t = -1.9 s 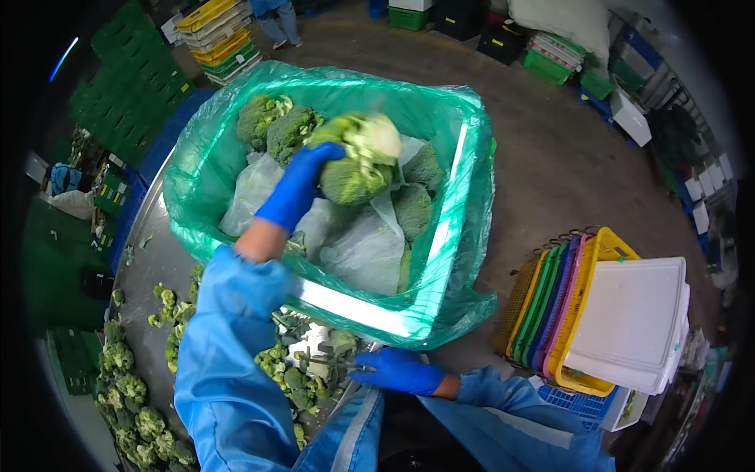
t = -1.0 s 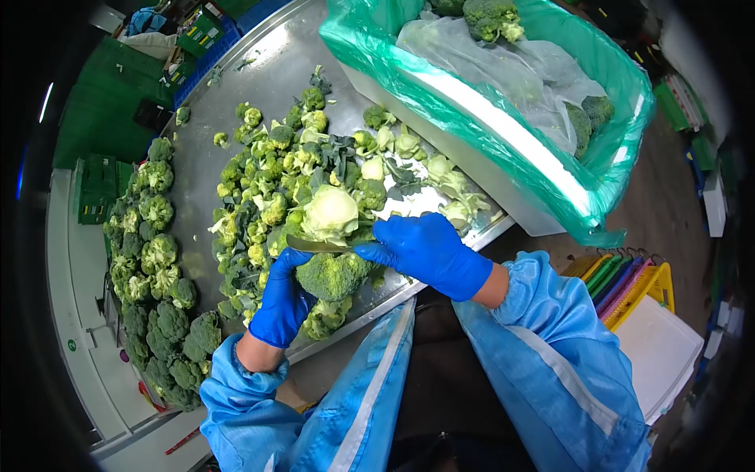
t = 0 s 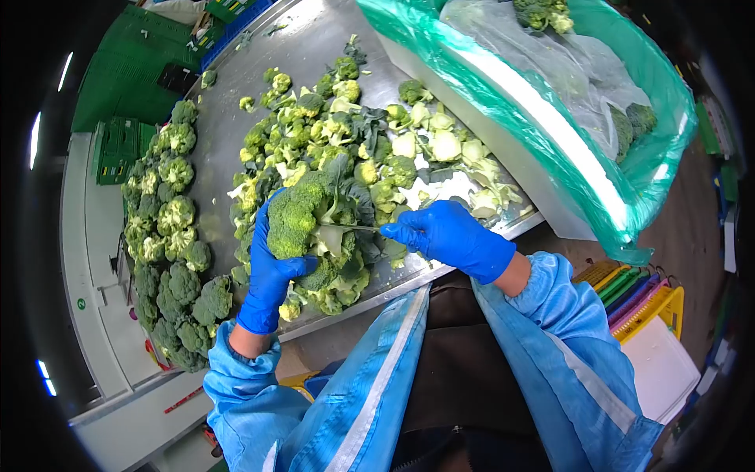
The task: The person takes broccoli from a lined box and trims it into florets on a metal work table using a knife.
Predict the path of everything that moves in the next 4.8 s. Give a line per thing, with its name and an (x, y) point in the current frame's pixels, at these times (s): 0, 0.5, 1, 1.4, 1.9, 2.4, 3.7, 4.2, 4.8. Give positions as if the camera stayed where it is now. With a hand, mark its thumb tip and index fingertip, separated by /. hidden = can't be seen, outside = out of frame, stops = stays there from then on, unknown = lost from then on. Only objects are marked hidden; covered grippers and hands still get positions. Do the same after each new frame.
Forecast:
knife: (360, 228) (323, 237) (302, 269) (316, 252) (331, 227) (304, 231) (311, 269) (382, 235) (502, 221)
broccoli head: (309, 222) (287, 240) (253, 249) (265, 239) (260, 224) (275, 240) hidden hidden hidden
left hand: (312, 257)/(286, 193) (282, 269)/(265, 226) (253, 279)/(229, 242) (293, 263)/(239, 218) (261, 240)/(240, 222) (278, 260)/(259, 223) (131, 281)/(139, 266) (290, 78)/(293, 49) (534, 5)/outside
right hand: (394, 237)/(410, 239) (343, 249)/(364, 240) (324, 270)/(349, 272) (339, 257)/(351, 249) (337, 228)/(355, 237) (323, 234)/(356, 224) (313, 274)/(309, 260) (391, 259)/(391, 236) (510, 239)/(505, 224)

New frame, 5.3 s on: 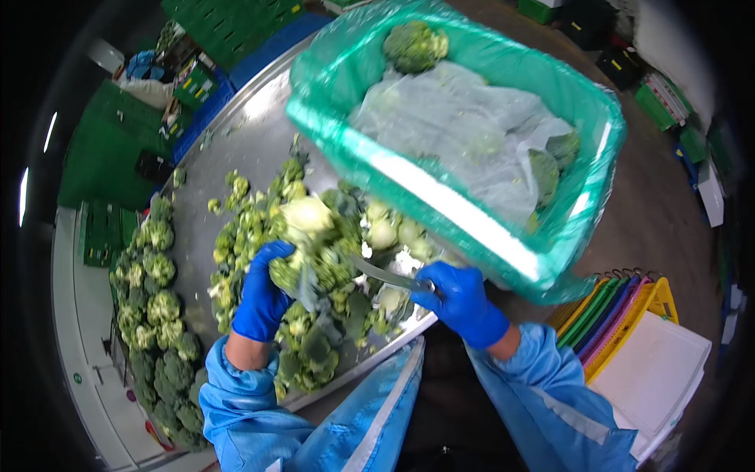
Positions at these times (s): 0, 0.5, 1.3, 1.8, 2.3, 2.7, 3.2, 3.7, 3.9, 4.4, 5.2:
knife: (389, 277) (362, 313) (353, 303) (360, 313) (330, 342) (360, 327) (379, 307) (400, 283) (409, 273) (283, 324) (363, 308)
broccoli head: (313, 245) (331, 319) (304, 303) (182, 353) (116, 384) hidden hidden hidden hidden hidden hidden
broccoli head: (414, 46) (414, 46) (414, 46) (414, 46) (414, 46) (414, 46) (419, 44) (383, 44) (304, 127) (295, 318) (353, 319)
left hand: (275, 247)/(283, 242) (317, 322)/(320, 312) (304, 326)/(277, 283) (174, 362)/(177, 344) (131, 356)/(139, 344) (212, 194)/(211, 166) (428, 43)/(395, 36) (363, 34)/(375, 39) (266, 136)/(289, 119) (265, 324)/(283, 314) (322, 318)/(342, 316)
right hand: (410, 299)/(422, 285) (365, 324)/(385, 317) (373, 315)/(385, 317) (373, 322)/(380, 342) (335, 346)/(345, 362) (367, 346)/(380, 338) (437, 306)/(439, 300) (442, 297)/(443, 291) (429, 296)/(431, 290) (310, 328)/(330, 319) (389, 317)/(396, 308)

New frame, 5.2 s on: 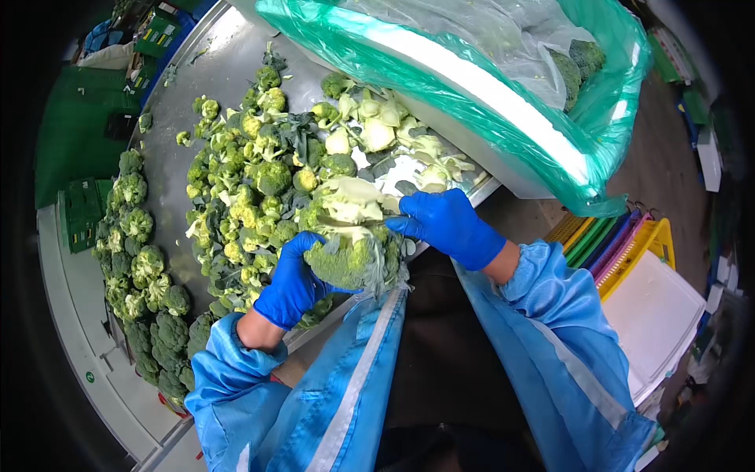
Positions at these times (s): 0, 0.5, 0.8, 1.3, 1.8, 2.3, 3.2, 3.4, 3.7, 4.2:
knife: (366, 221) (357, 213) (384, 210) (352, 197) (302, 236) (268, 275) (333, 248) (336, 272) (361, 229) (438, 208)
broccoli head: (352, 236) (285, 206) (250, 204) (259, 257) (258, 276) (237, 266) (115, 366) hidden hidden hidden
left hand: (315, 239)/(339, 234) (274, 251)/(241, 204) (254, 251)/(213, 213) (243, 280)/(220, 236) (243, 291)/(224, 266) (232, 281)/(211, 253) (121, 394)/(112, 373) (111, 339)/(108, 325) (260, 231)/(251, 205) (367, 153)/(365, 145)
right hand: (399, 230)/(406, 217) (390, 229)/(403, 234) (401, 223)/(420, 234) (381, 214)/(393, 204) (330, 244)/(350, 229) (291, 269)/(322, 243) (341, 251)/(354, 275) (332, 281)/(342, 287) (355, 255)/(362, 258) (437, 223)/(444, 219)

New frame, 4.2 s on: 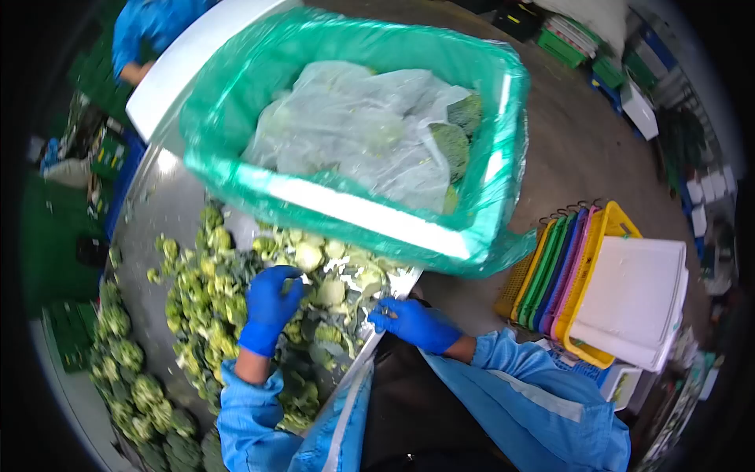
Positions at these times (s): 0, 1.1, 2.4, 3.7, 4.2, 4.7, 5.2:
knife: (372, 307) hidden (294, 359) (315, 413) (376, 319) hidden hidden
translucent white plastic sheet: (354, 130) (304, 130) outside hidden hidden hidden hidden
broccoli head: hidden (372, 133) (372, 133) (372, 133) (372, 133) (381, 130) (275, 107)
left hand: (299, 282)/(296, 275) (278, 136)/(288, 112) outside outside (339, 117)/(341, 94) (385, 153)/(381, 105) (269, 121)/(249, 86)
right hand: (374, 319)/(381, 313) (424, 286)/(406, 269) (314, 374)/(318, 375) (326, 422)/(324, 411) (398, 331)/(395, 318) (432, 284)/(414, 276) (408, 295)/(394, 272)

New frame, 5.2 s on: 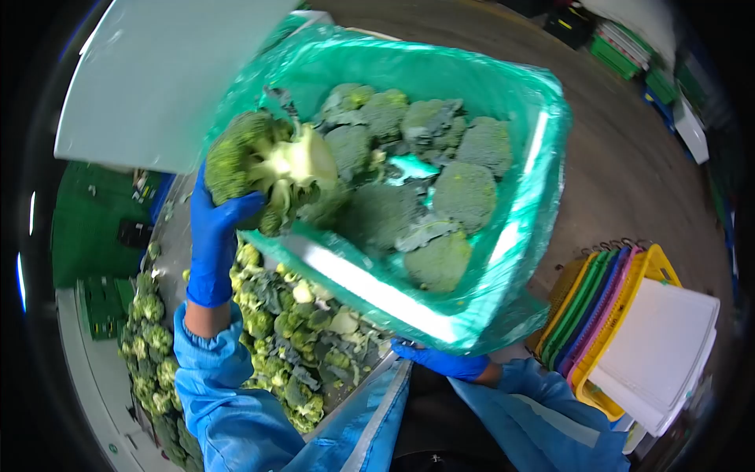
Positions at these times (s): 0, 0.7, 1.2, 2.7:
knife: hidden (290, 364) (358, 332) (244, 380)
broccoli head: (269, 169) (291, 368) (289, 378) (217, 408)
left hand: (253, 197)/(238, 151) (261, 380)/(274, 370) (259, 384)/(267, 378) (203, 414)/(205, 412)
right hand: (404, 350)/(396, 323) (309, 371)/(329, 360) (370, 349)/(380, 343) (247, 382)/(265, 370)

